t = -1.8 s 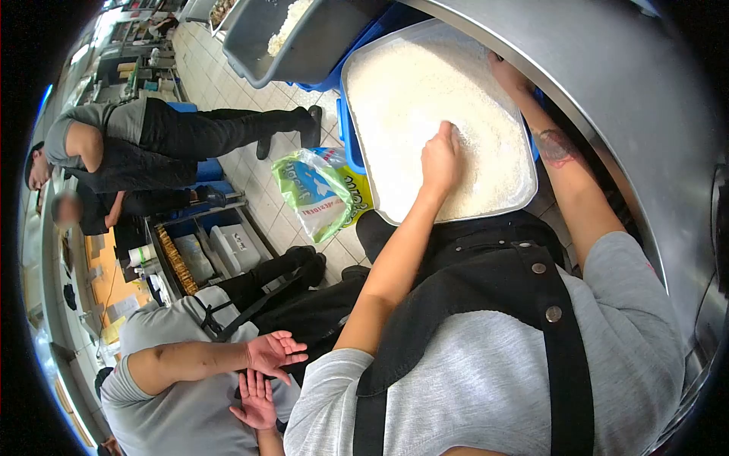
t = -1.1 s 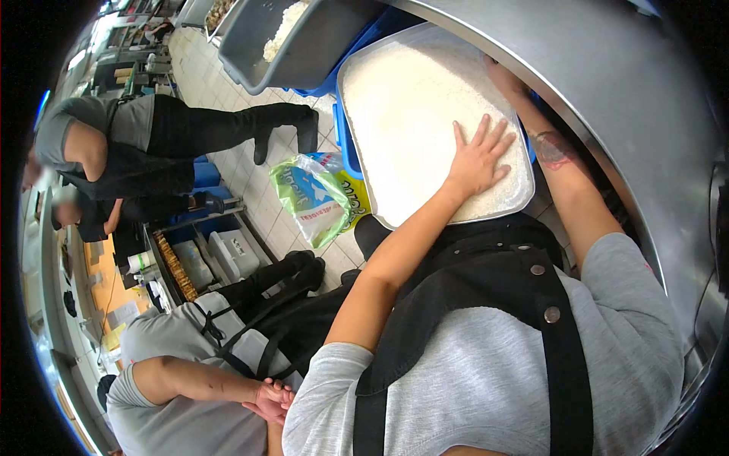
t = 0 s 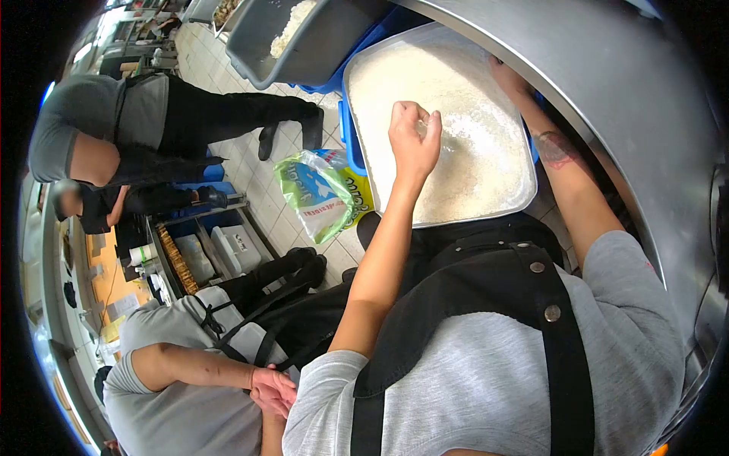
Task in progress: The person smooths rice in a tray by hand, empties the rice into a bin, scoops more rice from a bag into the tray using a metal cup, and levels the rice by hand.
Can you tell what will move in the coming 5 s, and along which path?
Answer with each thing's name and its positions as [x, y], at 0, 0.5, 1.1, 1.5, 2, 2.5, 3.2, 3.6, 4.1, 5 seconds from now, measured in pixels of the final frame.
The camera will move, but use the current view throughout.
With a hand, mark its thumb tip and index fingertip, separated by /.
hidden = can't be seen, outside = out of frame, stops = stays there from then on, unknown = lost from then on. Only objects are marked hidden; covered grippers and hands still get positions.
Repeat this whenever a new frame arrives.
left hand: [437, 117]/[426, 121] [412, 163]/[376, 154] [450, 147]/[437, 120] [428, 162]/[428, 140] [427, 167]/[397, 138] [435, 140]/[400, 113] [428, 133]/[429, 110] [472, 193]/[484, 172] [426, 139]/[428, 128] [507, 177]/[505, 141]

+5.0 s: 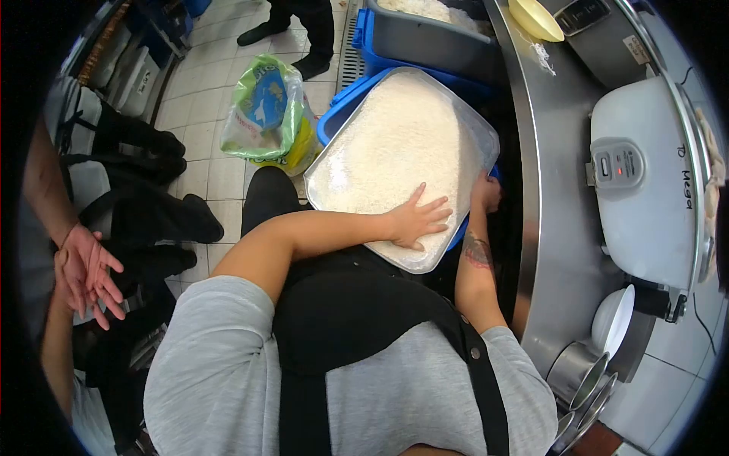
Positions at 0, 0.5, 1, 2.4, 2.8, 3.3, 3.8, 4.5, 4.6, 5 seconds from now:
left hand: [428, 246]/[447, 224] [421, 162]/[425, 155] [450, 140]/[473, 124] [441, 116]/[447, 105] [463, 187]/[476, 168] [417, 152]/[421, 146] [469, 113]/[480, 111] [429, 131]/[422, 110] [432, 161]/[435, 137] [391, 193]/[416, 166]

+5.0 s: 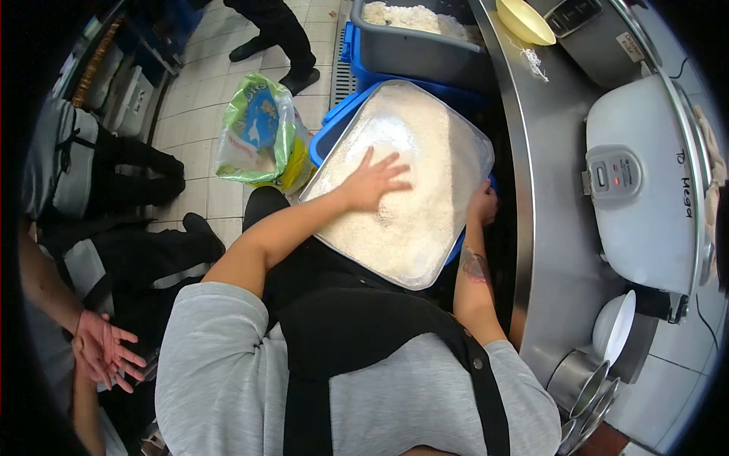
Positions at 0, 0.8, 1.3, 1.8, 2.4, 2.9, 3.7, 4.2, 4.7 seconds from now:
left hand: [386, 212]/[409, 184] [427, 156]/[444, 138] [426, 237]/[442, 214] [377, 174]/[379, 169] [436, 144]/[451, 129] [447, 127]/[442, 106] [464, 169]/[469, 156] [444, 157]/[450, 143] [452, 141]/[464, 138]

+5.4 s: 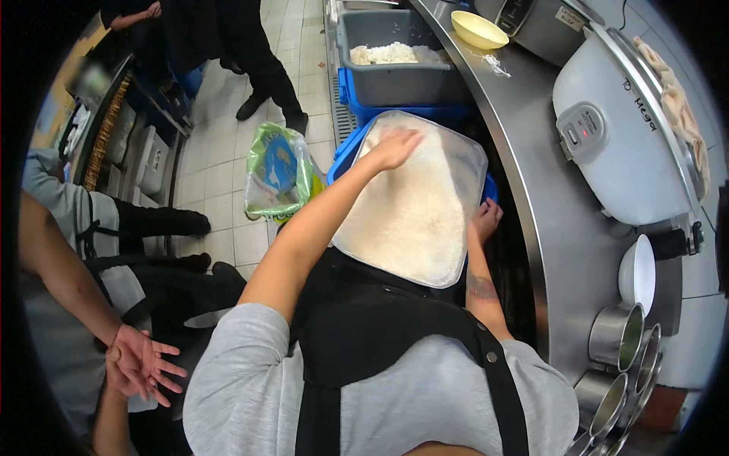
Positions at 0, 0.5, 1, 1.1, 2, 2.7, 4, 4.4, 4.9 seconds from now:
rectangular metal tray: [410, 198] [407, 208] [389, 248] [392, 244] [403, 215] [429, 194] [478, 221] [478, 222] [446, 217]
green and yellow plastic rice bag: [280, 172] [280, 172] [280, 172] [280, 172] [280, 172] [280, 172] [279, 189] [294, 183] [294, 183]
left hand: [419, 139]/[411, 133] [354, 167]/[353, 176] [334, 195]/[335, 198] [336, 189]/[338, 198] [328, 173]/[338, 181] [253, 254]/[236, 249] [292, 176]/[290, 167] [323, 202]/[319, 193] [296, 198]/[294, 191]
right hand: [485, 202]/[491, 198] [478, 220]/[480, 216] [464, 255]/[460, 254] [462, 258]/[460, 259] [487, 228]/[487, 215] [502, 210]/[501, 207] [505, 215]/[509, 220] [506, 216]/[510, 221] [500, 208]/[503, 215]

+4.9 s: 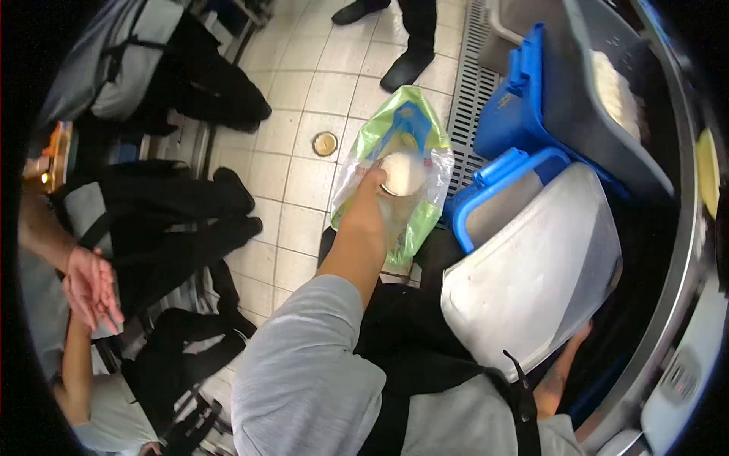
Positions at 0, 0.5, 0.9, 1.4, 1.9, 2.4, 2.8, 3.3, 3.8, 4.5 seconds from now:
rectangular metal tray: [535, 274] [525, 243] [523, 245] [538, 282] [538, 279] [522, 248] [533, 285] [557, 319] [536, 288] [523, 251]
metal cup: [400, 174] [393, 157] [503, 214] [596, 295] [609, 295] [403, 181] [398, 175] [397, 167] [404, 197] [394, 171]
left hand: [385, 171]/[385, 156] [381, 174]/[386, 149] [485, 241]/[505, 197] [570, 297]/[619, 295] [578, 301]/[627, 302] [391, 183]/[383, 156] [406, 173]/[406, 163] [408, 170]/[407, 158] [398, 186]/[406, 182] [380, 186]/[389, 165]
right hand: [586, 309]/[582, 310] [586, 288]/[579, 291] [587, 288]/[592, 290] [594, 308]/[606, 313] [597, 311]/[609, 313] [585, 292]/[580, 295] [580, 321]/[582, 318] [579, 338]/[583, 335] [578, 325]/[582, 321] [586, 297]/[578, 299]

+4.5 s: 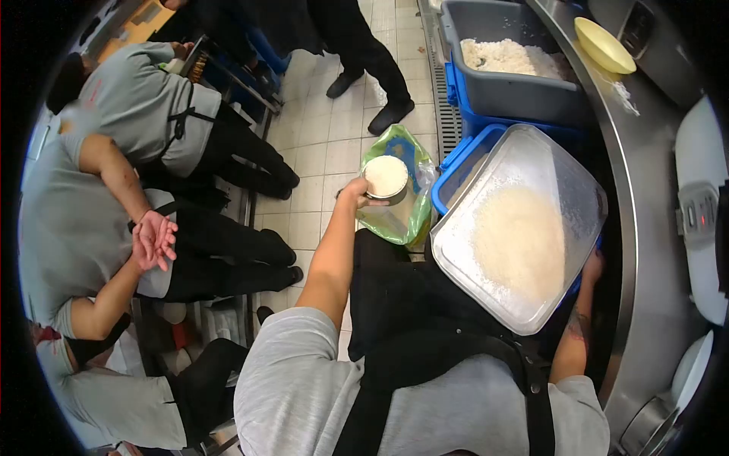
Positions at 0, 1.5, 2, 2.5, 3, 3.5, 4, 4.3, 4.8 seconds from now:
rectangular metal tray: [521, 227] [518, 225] [519, 222] [530, 219] [529, 219] [520, 222] [513, 239] [531, 237] [515, 221]
green and yellow plastic rice bag: [396, 188] [396, 188] [396, 188] [403, 182] [380, 163] stops
metal cup: [385, 180] [480, 134] [402, 200] hidden hidden hidden hidden hidden hidden
left hand: [375, 188]/[380, 176] [467, 151]/[449, 116] [369, 180]/[352, 180] [356, 199]/[354, 199] [339, 209]/[325, 208] [493, 231]/[485, 207] [540, 201]/[544, 181] [530, 193]/[538, 177] [474, 186]/[475, 181]
right hand: [593, 242]/[591, 251] [597, 236]/[613, 237] [592, 236]/[591, 248] [592, 232]/[591, 250] [596, 234]/[594, 251] [578, 253]/[584, 250] [576, 265]/[578, 263] [589, 262]/[590, 258] [583, 249]/[593, 251]

